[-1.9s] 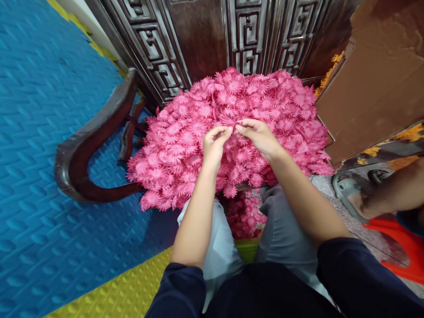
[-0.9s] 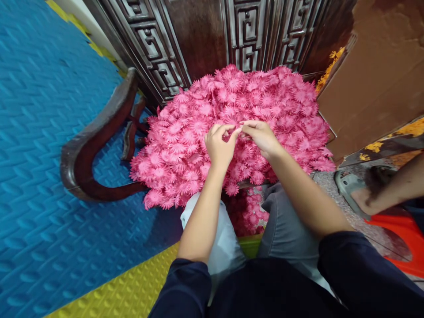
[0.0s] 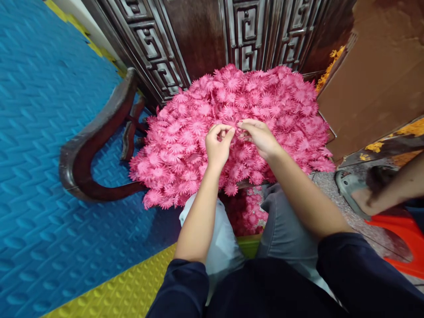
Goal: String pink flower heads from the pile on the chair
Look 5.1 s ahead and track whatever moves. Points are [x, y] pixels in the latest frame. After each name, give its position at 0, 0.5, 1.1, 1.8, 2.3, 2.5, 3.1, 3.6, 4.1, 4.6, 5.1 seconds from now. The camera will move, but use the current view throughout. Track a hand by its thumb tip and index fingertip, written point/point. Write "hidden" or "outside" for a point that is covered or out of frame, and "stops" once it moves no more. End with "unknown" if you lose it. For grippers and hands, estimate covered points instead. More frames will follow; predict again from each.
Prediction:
left hand: [232, 129]/[233, 132] [196, 121]/[197, 128] [225, 124]/[224, 130] [214, 126]/[210, 124] [239, 129]/[231, 121] [232, 125]/[223, 117] [227, 126]/[214, 118] [230, 124]/[230, 130] [231, 125]/[234, 129] [233, 131]/[234, 133] [235, 130]/[233, 132]
right hand: [239, 124]/[238, 126] [245, 120]/[240, 121] [230, 124]/[236, 132] [240, 120]/[245, 128] [236, 127]/[240, 136] [232, 125]/[237, 135] [229, 129]/[232, 132] [230, 130]/[233, 130] [234, 128]/[235, 127] [236, 129]/[237, 128] [238, 127]/[239, 127]

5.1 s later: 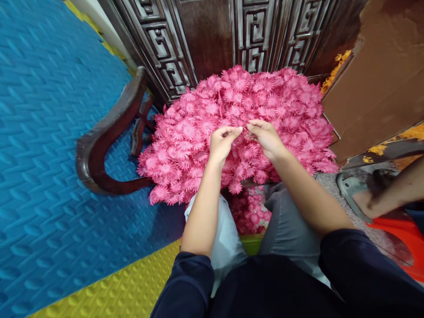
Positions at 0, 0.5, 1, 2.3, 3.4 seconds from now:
left hand: [243, 128]/[241, 131] [211, 121]/[202, 121] [240, 128]/[241, 132] [246, 129]/[243, 129] [236, 129]/[239, 131]

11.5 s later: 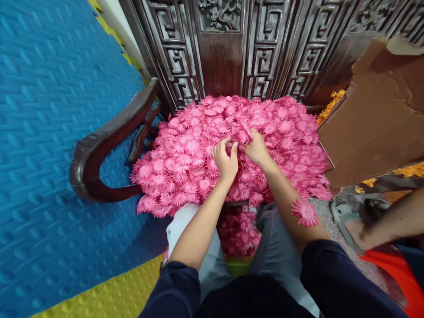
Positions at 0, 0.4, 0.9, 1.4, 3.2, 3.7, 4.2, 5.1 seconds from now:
bunch of pink flower heads: [244, 135] [242, 140] [240, 136] [240, 133] [239, 135] [240, 137] [235, 139] [256, 133]
left hand: [236, 143]/[232, 140] [218, 137]/[219, 141] [232, 140]/[221, 132] [236, 145]/[227, 136] [231, 143]/[230, 135] [231, 145]/[224, 136] [306, 208]/[300, 203] [215, 137]/[212, 134]
right hand: [240, 142]/[236, 137] [240, 140]/[242, 133] [240, 139]/[240, 131] [240, 142]/[238, 137] [238, 131]/[234, 140] [234, 137]/[235, 140] [230, 138]/[238, 144] [251, 132]/[253, 133]

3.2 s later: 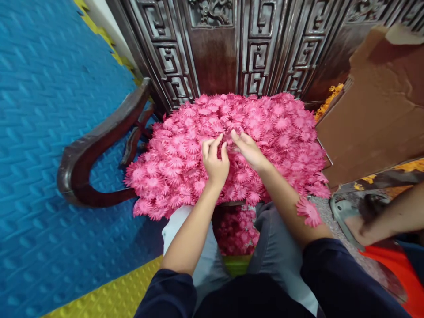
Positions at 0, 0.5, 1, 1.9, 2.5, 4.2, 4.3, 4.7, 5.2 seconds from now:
bunch of pink flower heads: [232, 135] [234, 136] [229, 139] [250, 132] [240, 142] [257, 132] [254, 134] [236, 147] [240, 145]
pink flower head: [309, 211] [308, 211] [299, 208] hidden hidden hidden hidden hidden hidden
left hand: [224, 143]/[223, 135] [224, 145]/[217, 136] [301, 209]/[296, 204] [207, 138]/[205, 134] [236, 149]/[230, 145] [214, 143]/[214, 139] [215, 144]/[214, 139] [218, 144]/[216, 141] [228, 145]/[221, 137]
right hand: [230, 131]/[228, 140] [227, 137]/[229, 139] [225, 138]/[233, 143] [245, 132]/[247, 133] [234, 140]/[238, 141] [253, 130]/[252, 133] [249, 130]/[248, 131] [230, 147]/[231, 142] [233, 146]/[236, 142]

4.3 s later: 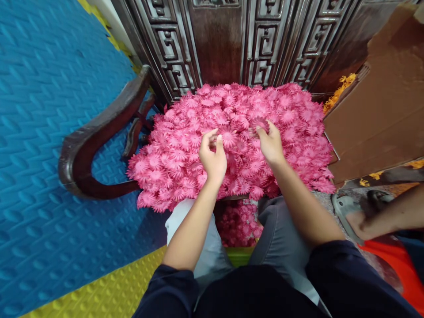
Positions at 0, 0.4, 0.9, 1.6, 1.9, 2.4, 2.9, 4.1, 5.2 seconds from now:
bunch of pink flower heads: [259, 126] [241, 140] [246, 138] [245, 137] [242, 138] [243, 140] [240, 140] [241, 139] [238, 142]
left hand: [219, 136]/[218, 131] [221, 136]/[219, 133] [232, 138]/[225, 129] [237, 139]/[232, 134] [237, 140]/[233, 135] [240, 140]/[236, 143] [234, 137]/[233, 145] [239, 141]/[236, 138] [235, 142]/[233, 147]
right hand: [254, 122]/[253, 123] [235, 140]/[235, 135] [239, 139]/[241, 134] [241, 138]/[245, 135] [240, 136]/[241, 134] [240, 141]/[240, 137] [238, 141]/[241, 139] [240, 138]/[245, 137] [236, 141]/[239, 137]

